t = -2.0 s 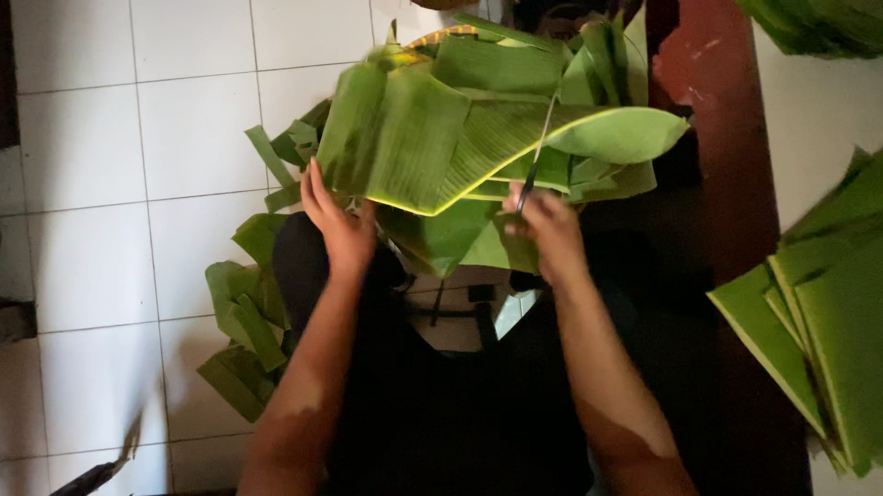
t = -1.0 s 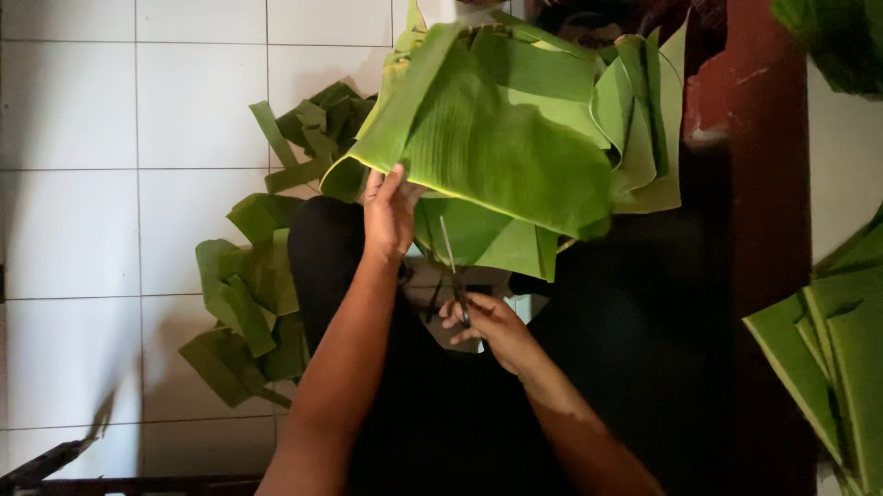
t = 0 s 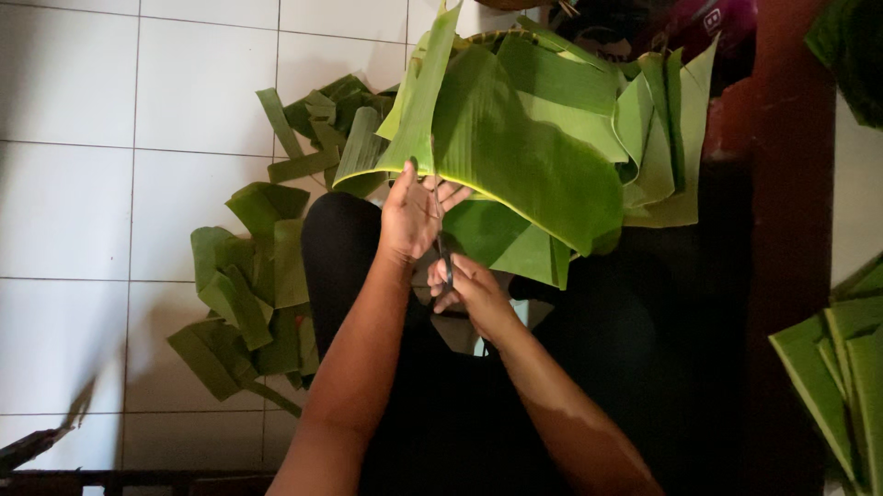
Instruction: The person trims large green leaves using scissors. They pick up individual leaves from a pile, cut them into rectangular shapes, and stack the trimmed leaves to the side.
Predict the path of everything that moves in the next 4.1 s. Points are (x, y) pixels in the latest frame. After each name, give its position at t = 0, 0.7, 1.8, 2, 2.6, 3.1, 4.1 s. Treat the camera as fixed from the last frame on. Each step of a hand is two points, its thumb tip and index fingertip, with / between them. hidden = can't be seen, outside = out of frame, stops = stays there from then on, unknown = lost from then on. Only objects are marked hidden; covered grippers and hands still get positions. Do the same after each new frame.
black-handled scissors: (443, 245) (525, 235) (574, 232) (545, 260) (514, 242) (519, 244) (686, 148)
glossy green banana leaf: (513, 149) (508, 146) (506, 153) (503, 142) (501, 146) (502, 147) (436, 126)
curled banana leaf offcut: (414, 110) (400, 109) (344, 163) stops
left hand: (408, 162)/(442, 145) (395, 160)/(412, 141) (438, 195)/(431, 172) (428, 187)/(420, 165) (427, 188)/(420, 168) (425, 188)/(420, 170) (412, 185)/(408, 170)
right hand: (443, 263)/(434, 277) (527, 240)/(515, 229) (576, 236)/(563, 244) (557, 268)/(537, 291) (525, 253)/(511, 277) (525, 254)/(514, 274) (660, 172)/(653, 166)

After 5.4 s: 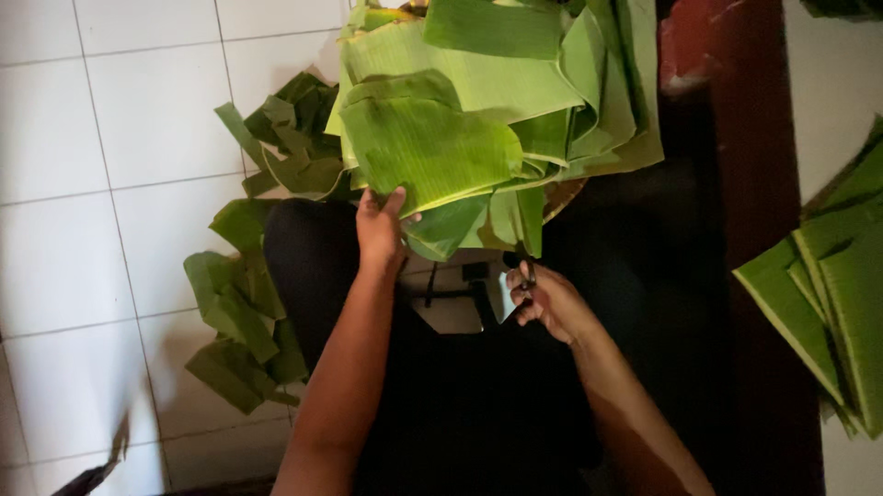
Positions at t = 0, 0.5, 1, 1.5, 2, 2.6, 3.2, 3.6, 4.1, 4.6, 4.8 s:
black-handled scissors: (523, 256) (506, 224) (539, 253) (532, 167) hidden hidden hidden (500, 209) (494, 203) (495, 197) (496, 195)
glossy green banana leaf: (421, 145) (422, 151) (419, 152) (397, 158) (95, 135) (727, 100) (850, 275) stops
long pale green banana leaf: (483, 80) (483, 80) (483, 80) (483, 80) (483, 80) (483, 80) (483, 80) (483, 80) (483, 80) (485, 98) (495, 94)
left hand: (399, 191)/(392, 177) (400, 195)/(393, 180) (400, 194)/(395, 180) (354, 198)/(349, 183) (100, 229)/(79, 200) (825, 138)/(806, 64) (770, 251)/(760, 204) (300, 192)/(312, 179) (402, 176)/(371, 130) (429, 159)/(447, 136) (423, 152)/(431, 140)
right hand: (529, 263)/(512, 278) (516, 235)/(509, 257) (540, 249)/(531, 253) (532, 161)/(530, 162) (354, 251)/(342, 239) (458, 246)/(446, 238) (450, 245)/(438, 242) (492, 213)/(480, 213) (487, 216)/(478, 220) (488, 214)/(476, 217) (489, 209)/(477, 210)

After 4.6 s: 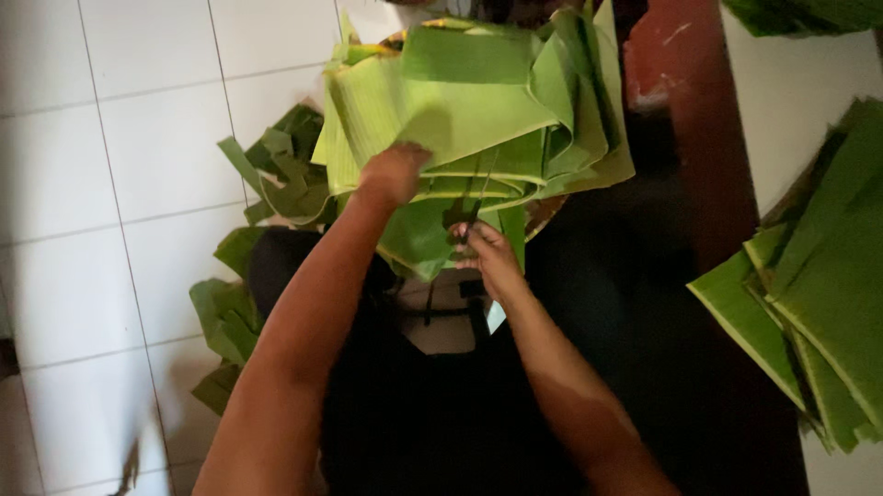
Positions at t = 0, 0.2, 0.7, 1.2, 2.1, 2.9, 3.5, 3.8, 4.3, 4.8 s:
black-handled scissors: (475, 211) (475, 208) (522, 132) (592, 59) (655, 158) (601, 216) (603, 195) (599, 177) (593, 147) (574, 159)
long pale green banana leaf: (448, 117) (452, 113) (436, 118) (424, 109) (457, 103) (567, 102) (513, 125) (490, 113) (577, 91) (575, 78)
wide rectangular banana leaf piece: hidden hidden hidden hidden (559, 85) (537, 84) (673, 82) (577, 84) (478, 92) (456, 99)
left hand: (411, 177)/(428, 155) (403, 171)/(411, 159) (422, 200)/(435, 176) (426, 192)/(374, 158) (374, 154)/(386, 138) (527, 142)/(534, 124) (584, 165)/(592, 119) (523, 192)/(531, 153) (386, 166)/(435, 131) (365, 179)/(390, 148)
right hand: (468, 228)/(457, 231) (469, 222)/(457, 224) (507, 151)/(498, 154) (568, 72)/(544, 79) (632, 159)/(617, 157) (565, 234)/(561, 221) (587, 217)/(568, 213) (524, 180)/(484, 164) (594, 164)/(569, 168) (556, 168)/(539, 165)

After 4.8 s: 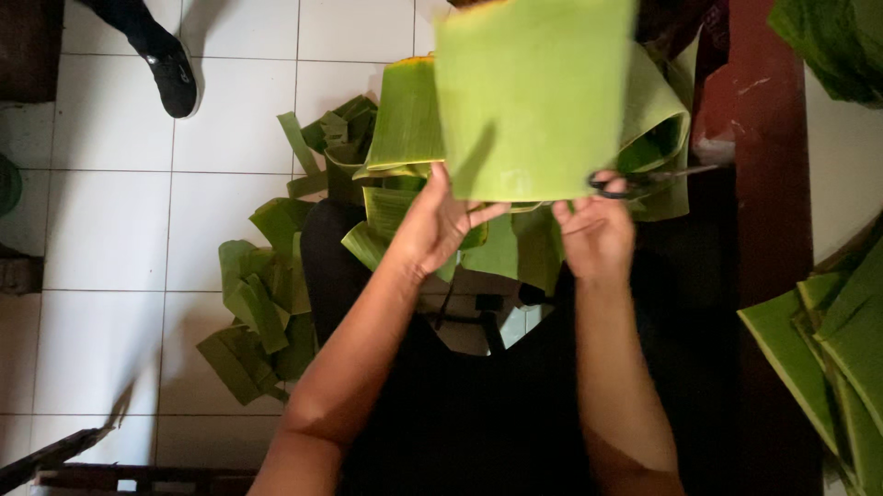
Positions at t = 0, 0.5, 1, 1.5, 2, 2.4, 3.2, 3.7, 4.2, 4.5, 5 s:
black-handled scissors: (640, 180) (505, 243) (474, 219) (465, 219) (481, 213) (483, 151) (512, 140) (509, 169) (485, 199) (518, 223) (496, 225)
long pale green banana leaf: (646, 103) (566, 106) (565, 104) (569, 103) (564, 106) (579, 101) (579, 101) (579, 101) (557, 119) (533, 120) (532, 124)
wide rectangular banana leaf piece: (535, 99) (385, 136) (378, 143) (375, 143) (372, 149) (358, 151) (733, 91) (846, 333) stops
narrow pale banana leaf strip: hidden hidden hidden hidden hidden (451, 138) (441, 171) (451, 170) (399, 157) (368, 130) (378, 134)
left hand: (439, 159)/(461, 135) (357, 166)/(361, 156) (345, 173)/(349, 160) (344, 174)/(350, 163) (343, 176)/(348, 165) (329, 175)/(337, 161) (770, 252)/(819, 216) (808, 464)/(837, 426) (447, 191)/(452, 183) (415, 175)/(413, 165) (419, 184)/(419, 172)
right hand: (620, 185)/(603, 180) (524, 262)/(509, 284) (489, 223)/(484, 255) (480, 220)/(478, 252) (491, 234)/(476, 241) (477, 165)/(475, 171) (509, 201)/(503, 192) (511, 197)/(501, 188) (486, 222)/(475, 216) (541, 239)/(526, 262) (512, 238)/(505, 260)

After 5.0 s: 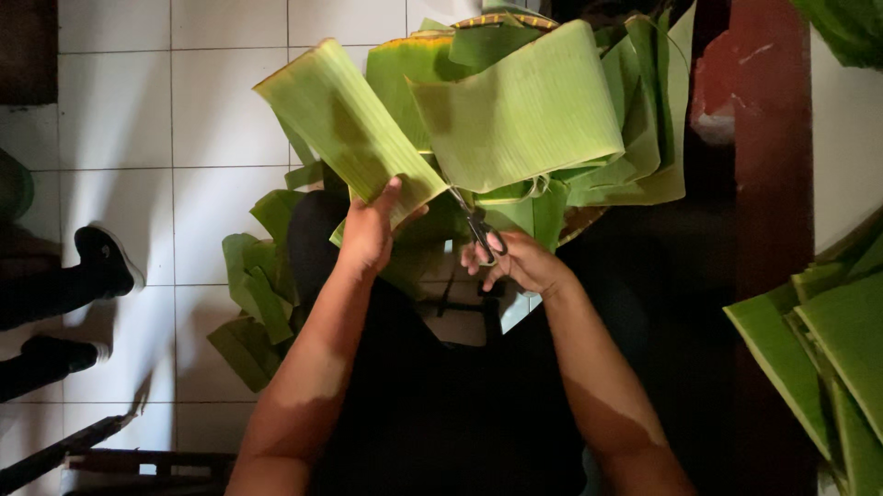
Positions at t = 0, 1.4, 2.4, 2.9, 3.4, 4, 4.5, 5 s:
black-handled scissors: (475, 222) (530, 184) (469, 233) (472, 240) (497, 129) (486, 165) (469, 188) (536, 164)
long pale green banana leaf: (517, 113) (482, 130) (404, 129) (400, 132) (350, 137) (415, 132) (414, 142) (418, 122)
left hand: (393, 182)/(395, 169) (437, 196)/(476, 210) (363, 180)/(382, 164) (359, 181)/(378, 166) (349, 186)/(366, 170) (411, 194)/(435, 185) (430, 200)/(458, 202) (403, 190)/(432, 173)
right hand: (491, 236)/(486, 258) (514, 192)/(504, 183) (482, 233)/(480, 263) (478, 253)/(479, 268) (491, 142)/(489, 142) (478, 190)/(462, 176) (462, 202)/(450, 198) (516, 178)/(510, 172)

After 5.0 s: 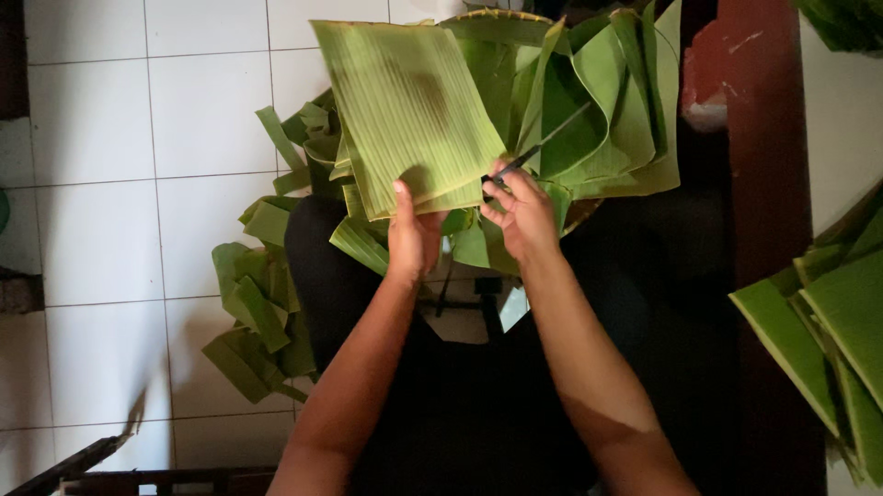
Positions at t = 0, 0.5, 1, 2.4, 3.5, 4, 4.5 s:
black-handled scissors: (527, 156) (516, 169) (516, 232) (521, 191) (494, 196) (540, 188) hidden
long pale green banana leaf: (407, 117) (407, 117) (387, 117) (33, 207) (824, 310) stops
left hand: (393, 186)/(423, 168) (402, 183)/(428, 165) (391, 183)/(414, 159) outside/(11, 197) (862, 400)/outside (474, 218)/(476, 192) (349, 203)/(316, 174)
right hand: (507, 171)/(501, 165) (500, 187)/(494, 183) (541, 247)/(528, 273) (509, 207)/(494, 205) (490, 213)/(474, 210) (534, 203)/(527, 192) (461, 187)/(468, 179)

